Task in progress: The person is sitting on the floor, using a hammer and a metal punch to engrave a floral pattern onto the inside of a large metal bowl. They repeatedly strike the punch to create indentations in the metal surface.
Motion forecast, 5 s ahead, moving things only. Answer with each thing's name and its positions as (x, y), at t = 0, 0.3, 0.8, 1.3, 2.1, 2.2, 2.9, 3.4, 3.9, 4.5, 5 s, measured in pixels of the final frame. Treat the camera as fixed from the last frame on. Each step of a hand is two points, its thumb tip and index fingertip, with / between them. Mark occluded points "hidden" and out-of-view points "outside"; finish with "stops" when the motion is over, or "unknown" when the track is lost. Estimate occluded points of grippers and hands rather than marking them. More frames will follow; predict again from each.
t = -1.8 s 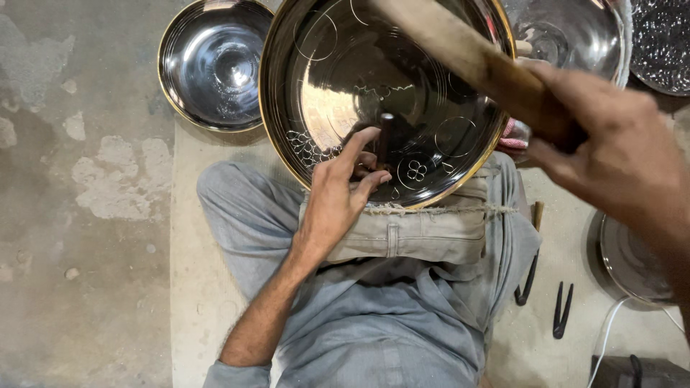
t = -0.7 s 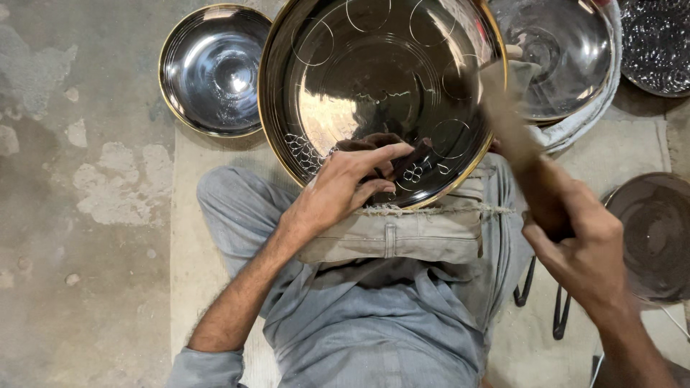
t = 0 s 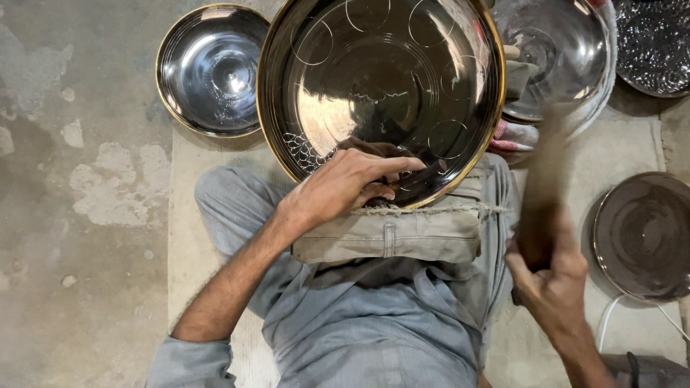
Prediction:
wooden mallet stick: (542, 189) (484, 212) (483, 228) (501, 231) (510, 203) (559, 201) (538, 186) (483, 103) (465, 106) (428, 92) (421, 55)
dark metal punch: (422, 177) (422, 180) (421, 188) (413, 161) (424, 173) (423, 175) (411, 156) (382, 141) (366, 140) (352, 154) (363, 145)
left hand: (390, 197)/(422, 160) (390, 195)/(422, 165) (386, 199)/(424, 172) (390, 185)/(415, 147) (393, 188)/(430, 156) (393, 189)/(432, 158) (388, 184)/(408, 143) (382, 171)/(379, 125) (376, 166)/(360, 125) (378, 168)/(350, 134) (379, 168)/(356, 131)
right hand: (510, 253)/(534, 202) (498, 264)/(521, 216) (492, 277)/(518, 231) (501, 278)/(528, 225) (508, 249)/(542, 210) (510, 245)/(544, 210) (519, 218)/(555, 171) (538, 152)/(535, 95) (544, 145)/(512, 85) (513, 83)/(464, 43) (508, 88)/(482, 20)

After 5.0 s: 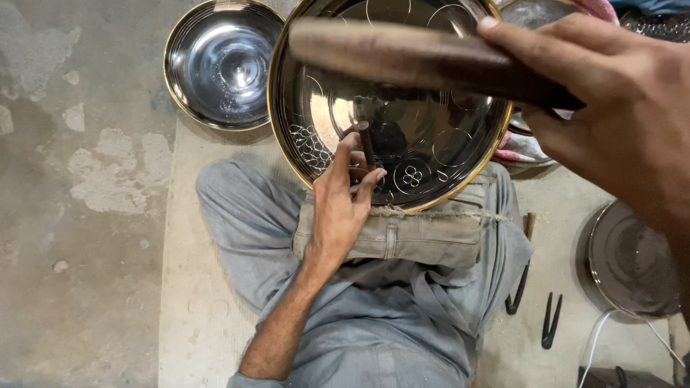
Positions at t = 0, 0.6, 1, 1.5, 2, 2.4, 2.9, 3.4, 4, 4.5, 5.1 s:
wooden mallet stick: (431, 60) (464, 71) (488, 114) (531, 170) (557, 175) (526, 180) (517, 182) (514, 178) (544, 81) (468, 42) (421, 56)
dark metal punch: (367, 147) (382, 142) (400, 148) (411, 156) (416, 167) (404, 140) (425, 169) (424, 165) (395, 140) (369, 135) (359, 141)
left hand: (381, 170)/(361, 132) (389, 171)/(377, 127) (393, 178)/(399, 133) (393, 184)/(411, 143) (393, 190)/(422, 151) (393, 172)/(406, 125) (395, 186)/(434, 159) (395, 182)/(427, 150) (387, 168)/(393, 127) (380, 161)/(365, 124) (378, 160)/(356, 131)
right hand: (514, 99)/(493, 29) (531, 134)/(509, 94) (525, 168)/(528, 104) (519, 205)/(546, 150) (513, 228)/(545, 178) (518, 244)/(557, 194) (519, 232)/(548, 196) (516, 219)/(545, 182) (529, 167)/(544, 98) (523, 111)/(503, 59) (504, 97)/(488, 40)

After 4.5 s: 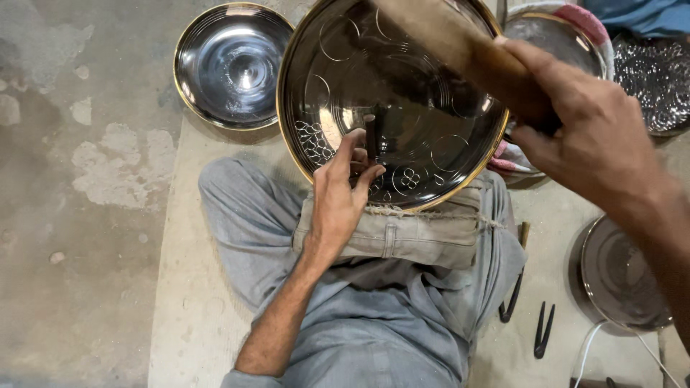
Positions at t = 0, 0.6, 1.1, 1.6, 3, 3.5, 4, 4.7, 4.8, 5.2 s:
wooden mallet stick: (469, 54) (423, 65) (426, 83) (451, 96) (479, 166) (555, 186) (500, 177) (482, 161) (514, 140) (452, 118)
dark metal punch: (371, 140) (360, 146) (369, 140) (381, 140) (414, 163) (418, 165) (421, 162) (404, 157) (404, 146) (380, 141)
left hand: (380, 166)/(367, 129) (378, 165)/(358, 136) (383, 164)/(362, 129) (386, 169)/(376, 132) (393, 185)/(415, 149) (394, 184)/(425, 152) (393, 179)/(431, 148) (391, 174)/(420, 138) (390, 171)/(409, 134) (376, 164)/(375, 123)
right hand: (520, 122)/(502, 72) (502, 107)/(488, 52) (511, 107)/(485, 48) (521, 138)/(510, 82) (519, 219)/(517, 160) (519, 212)/(546, 188) (523, 218)/(541, 178) (521, 186)/(536, 147) (523, 179)/(545, 131) (519, 147)/(505, 89)

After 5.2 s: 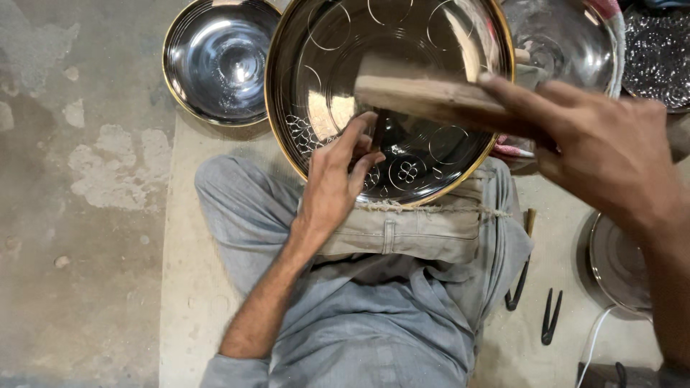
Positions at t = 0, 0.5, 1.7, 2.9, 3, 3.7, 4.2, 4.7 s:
wooden mallet stick: (453, 105) (377, 60) (391, 69) (430, 88) (432, 58) (461, 87) (489, 130) (508, 165)
dark metal punch: (378, 131) (356, 133) (351, 138) (374, 132) (374, 130) (385, 128) (388, 126) (415, 147)
left hand: (375, 155)/(372, 113) (373, 156)/(349, 120) (370, 151)/(347, 136) (381, 156)/(365, 117) (383, 157)/(364, 118) (382, 158)/(377, 117) (382, 147)/(390, 111) (390, 172)/(419, 134)
right hand: (524, 132)/(508, 72) (475, 94)/(428, 44) (490, 90)/(445, 44) (512, 109)/(490, 47) (505, 97)/(489, 26) (543, 122)/(517, 62) (546, 177)/(534, 118) (490, 243)/(529, 195)

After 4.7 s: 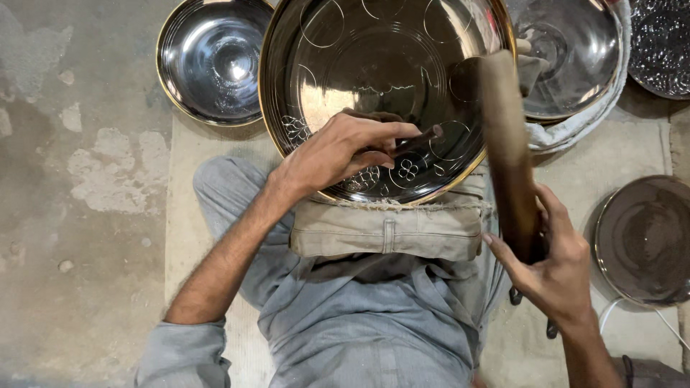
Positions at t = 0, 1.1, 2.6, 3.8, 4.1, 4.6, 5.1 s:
wooden mallet stick: (510, 158) (473, 227) (542, 235) (531, 46) (470, 67) (435, 83) (405, 90)
dark metal punch: (415, 142) (423, 168) (427, 158) (385, 120) (375, 118) (352, 124) (351, 133)
left hand: (389, 168)/(418, 129) (396, 174)/(438, 153) (395, 168)/(430, 145) (383, 150)/(378, 105) (381, 145)/(366, 104) (374, 141)/(350, 115) (373, 144)/(343, 114)
right hand: (493, 238)/(532, 189) (459, 284)/(492, 262) (465, 280)/(493, 258) (553, 124)/(563, 29) (547, 117)/(513, 55) (523, 117)/(479, 49) (494, 87)/(435, 43)

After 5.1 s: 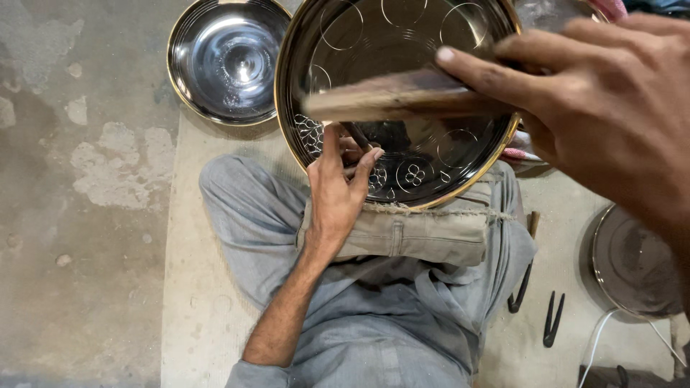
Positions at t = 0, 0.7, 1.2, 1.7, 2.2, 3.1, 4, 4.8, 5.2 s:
wooden mallet stick: (415, 97) (423, 90) (429, 91) (450, 99) (490, 85) (535, 184) (511, 224) (562, 196) (523, 161)
dark metal punch: (357, 137) (361, 130) (365, 130) (379, 132) (323, 120) (440, 177) (441, 202) (433, 172) (386, 143)
left hand: (378, 149)/(350, 119) (380, 150)/(356, 117) (380, 151)/(359, 116) (383, 153)/(374, 117) (342, 146)/(315, 97) (414, 196)/(445, 163) (410, 204)/(456, 188) (407, 192)/(436, 153) (395, 174)/(384, 133)
right hand: (502, 97)/(447, 52) (505, 92)/(466, 43) (511, 100)/(472, 46) (528, 128)/(502, 61) (493, 155)/(517, 141) (519, 229)/(544, 211) (515, 251)/(539, 236) (530, 237)/(550, 205) (532, 217)/(555, 168)

